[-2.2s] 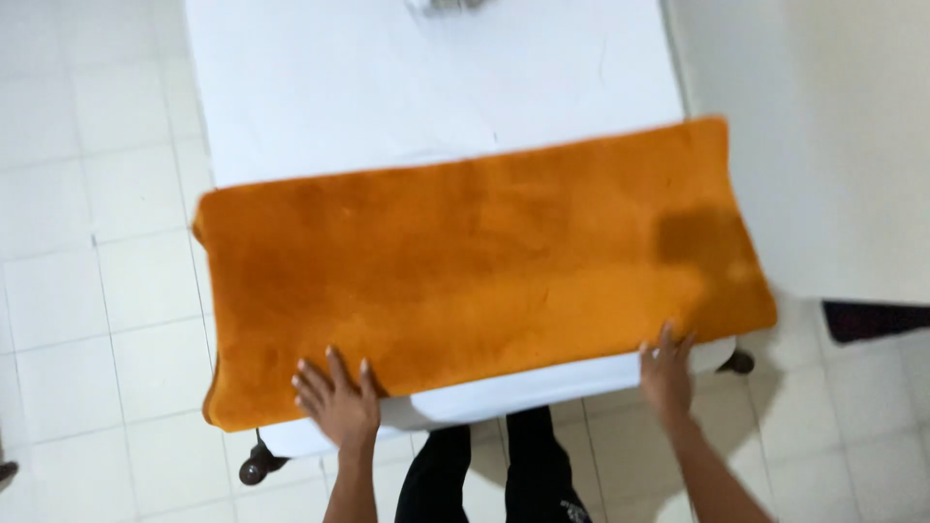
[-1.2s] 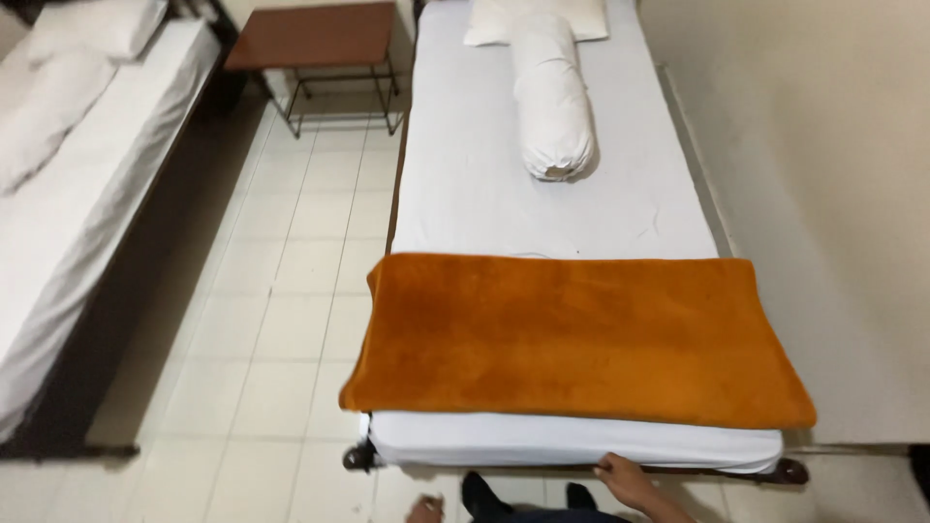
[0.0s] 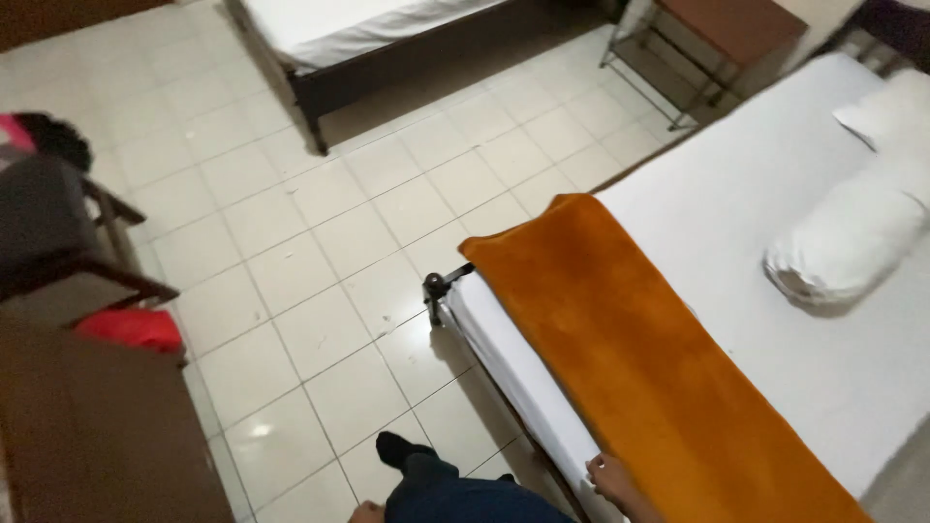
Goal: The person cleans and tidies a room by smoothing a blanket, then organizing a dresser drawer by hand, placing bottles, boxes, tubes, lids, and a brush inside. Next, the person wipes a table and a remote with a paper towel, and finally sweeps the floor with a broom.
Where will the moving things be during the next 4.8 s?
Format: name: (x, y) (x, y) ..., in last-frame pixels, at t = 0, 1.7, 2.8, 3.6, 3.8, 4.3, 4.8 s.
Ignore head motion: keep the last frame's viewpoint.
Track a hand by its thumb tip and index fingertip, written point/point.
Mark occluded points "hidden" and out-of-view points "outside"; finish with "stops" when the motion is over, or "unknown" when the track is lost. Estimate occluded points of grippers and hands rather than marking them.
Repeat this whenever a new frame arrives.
wooden drawer: hidden (22, 396) hidden (30, 381) (42, 383) (27, 372) outside
left hand: (384, 498)/(376, 503) (244, 426)/(256, 437) (55, 470)/(74, 458) (28, 372)/outside (35, 367)/outside (52, 343)/(6, 373) (33, 404)/(7, 435)

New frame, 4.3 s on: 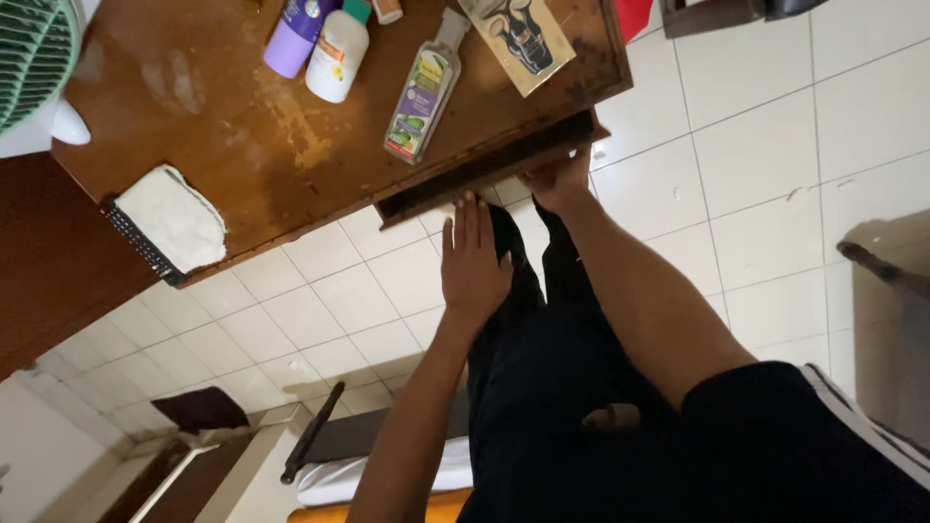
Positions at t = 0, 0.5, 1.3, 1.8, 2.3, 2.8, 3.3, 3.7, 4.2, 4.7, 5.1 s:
wooden drawer: (491, 171) (475, 192) (483, 201) (485, 206) (492, 193) (496, 204) (513, 210) stops
clear bottle with green and purple label: (424, 90) (424, 90) (424, 90) (424, 90) (424, 90) (424, 90) (424, 90) (424, 90) (424, 90) (424, 96) (444, 215)
left hand: (508, 257)/(478, 203) (431, 253)/(399, 230) (429, 263)/(415, 256) (431, 279)/(414, 256) (435, 299)/(428, 264) (429, 288)/(432, 273) (436, 325)/(431, 283) (420, 331)/(414, 307) (348, 250)/(347, 230) (344, 219)/(345, 166) (373, 218)/(377, 190)
right hand: (586, 127)/(539, 123) (639, 133)/(644, 139) (543, 225)/(551, 195) (488, 237)/(512, 227) (466, 253)/(481, 239) (476, 295)/(489, 260) (492, 331)/(509, 298) (515, 348)/(533, 329) (410, 211)/(418, 179) (371, 146)/(442, 89) (416, 249)/(468, 213)

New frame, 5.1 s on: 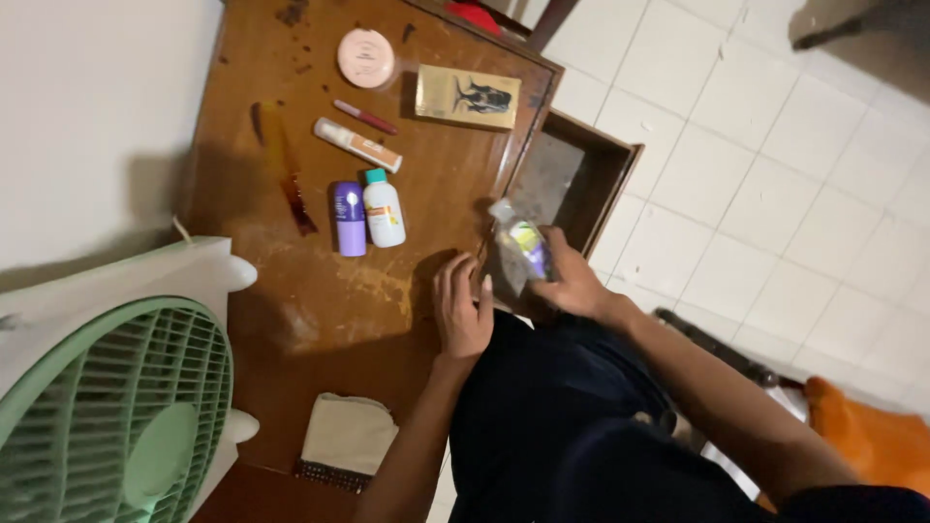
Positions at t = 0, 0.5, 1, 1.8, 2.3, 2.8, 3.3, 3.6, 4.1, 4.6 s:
clear bottle with green and purple label: (523, 244) (513, 254) (498, 257) (525, 277) (497, 276) (507, 279) stops
gold box with black picture: (466, 97) (466, 97) (466, 97) (466, 97) (479, 108) (546, 229) (517, 243) (512, 252) hidden hidden
white bottle with teal cap: (384, 209) (384, 209) (384, 209) (384, 209) (384, 209) (384, 209) (384, 209) (384, 209) (384, 209) (423, 228)
left hand: (487, 277)/(474, 258) (539, 283)/(532, 257) (532, 310)/(516, 279) (507, 262)/(503, 251) (538, 287)/(528, 269) (539, 307)/(523, 285) (521, 302)/(515, 291) (518, 301)/(513, 290) (424, 281)/(419, 268) (439, 305)/(428, 288)
right hand: (528, 280)/(537, 228) (536, 285)/(528, 242) (517, 269)/(509, 248) (513, 147)/(517, 104) (489, 151)/(502, 85) (555, 257)/(559, 207) (535, 254)/(533, 225) (523, 269)/(530, 238) (394, 228)/(409, 204) (425, 254)/(433, 213)

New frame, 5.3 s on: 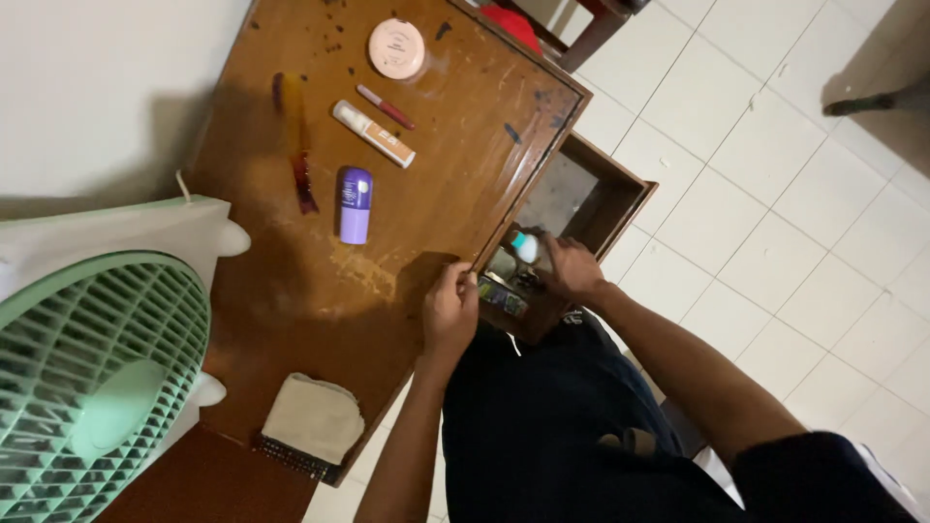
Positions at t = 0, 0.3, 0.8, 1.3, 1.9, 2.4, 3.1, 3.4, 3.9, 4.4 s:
purple roll-on bottle: (355, 205) (355, 205) (355, 205) (364, 206) (540, 243) (565, 226) (542, 229) (541, 227) (542, 229) (555, 234)
left hand: (473, 276)/(468, 266) (531, 297)/(522, 287) (465, 253)/(452, 235) (386, 227)/(353, 210) (546, 249)/(534, 242) (554, 270)/(549, 276) (527, 298)/(524, 300) (539, 294)/(535, 294) (539, 282)/(537, 278) (458, 282)/(462, 277)
right hand: (539, 275)/(545, 236) (552, 262)/(545, 225) (563, 265)/(570, 235) (593, 250)/(590, 237) (570, 253)/(573, 209) (584, 238)/(585, 209) (566, 240)/(565, 214) (573, 243)/(563, 213) (571, 246)/(558, 212) (436, 202)/(427, 160)

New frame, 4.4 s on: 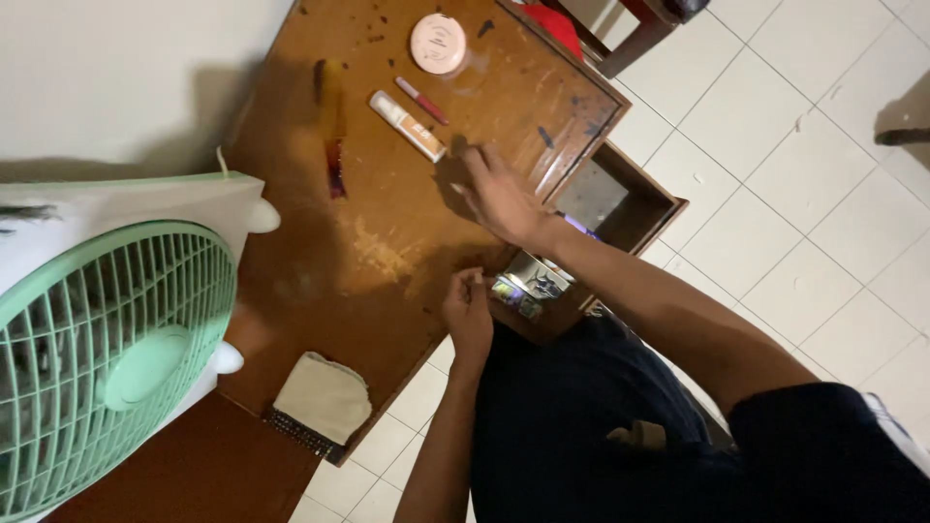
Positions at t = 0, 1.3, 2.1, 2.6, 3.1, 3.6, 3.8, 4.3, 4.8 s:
beige and white cosmetic tube: (407, 126) (601, 249) (593, 232) (598, 232) (582, 221) stops
round pink compact: (437, 44) (437, 44) (437, 44) (437, 44) (437, 44) (436, 41) (466, 75) (630, 185) (607, 196)
left hand: (480, 275)/(484, 270) (600, 246)/(611, 234) (599, 224)/(612, 218) (601, 246)/(612, 218) (510, 251)/(511, 240) (351, 259)/(354, 249) (377, 256)/(381, 248) (535, 219)/(544, 203) (600, 256)/(597, 248)
right hand: (466, 193)/(462, 151) (631, 272)/(642, 246) (682, 266)/(679, 257) (659, 240)/(655, 229) (491, 176)/(489, 158) (423, 78)/(406, 17) (448, 103)/(447, 52) (634, 178)/(624, 158) (604, 213)/(603, 207)

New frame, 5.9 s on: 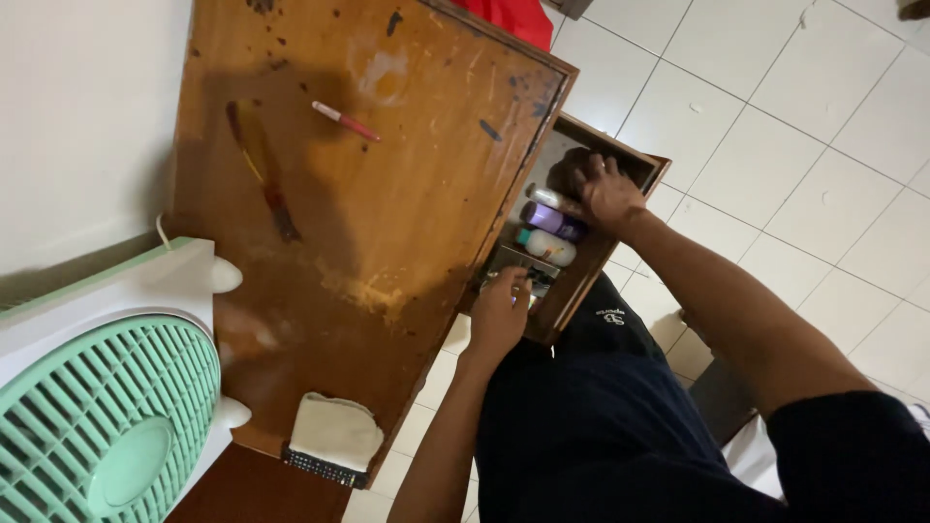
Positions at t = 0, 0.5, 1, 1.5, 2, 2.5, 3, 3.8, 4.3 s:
thin red lipstick: (346, 121) (346, 121) (347, 117) (520, 184) (588, 183) (574, 145) (592, 151) stops
amber tortoiseshell comb: (263, 170) (263, 170) (263, 170) (263, 170) (263, 170) (263, 170) (263, 170) (266, 172) (341, 207)
left hand: (529, 286)/(524, 272) (506, 285)/(510, 271) (466, 280)/(471, 267) (526, 246)/(527, 236) (589, 163)/(589, 172) (594, 142)/(578, 134) (607, 171)/(592, 150) (282, 234)/(248, 234) (344, 263)/(335, 265)
right hand: (588, 205)/(586, 180) (559, 186)/(555, 165) (378, 163)/(347, 129) (529, 213)/(530, 198) (628, 210)/(646, 200) (626, 246)/(628, 234) (632, 232)/(630, 221) (449, 284)/(443, 273) (451, 317)/(445, 303)

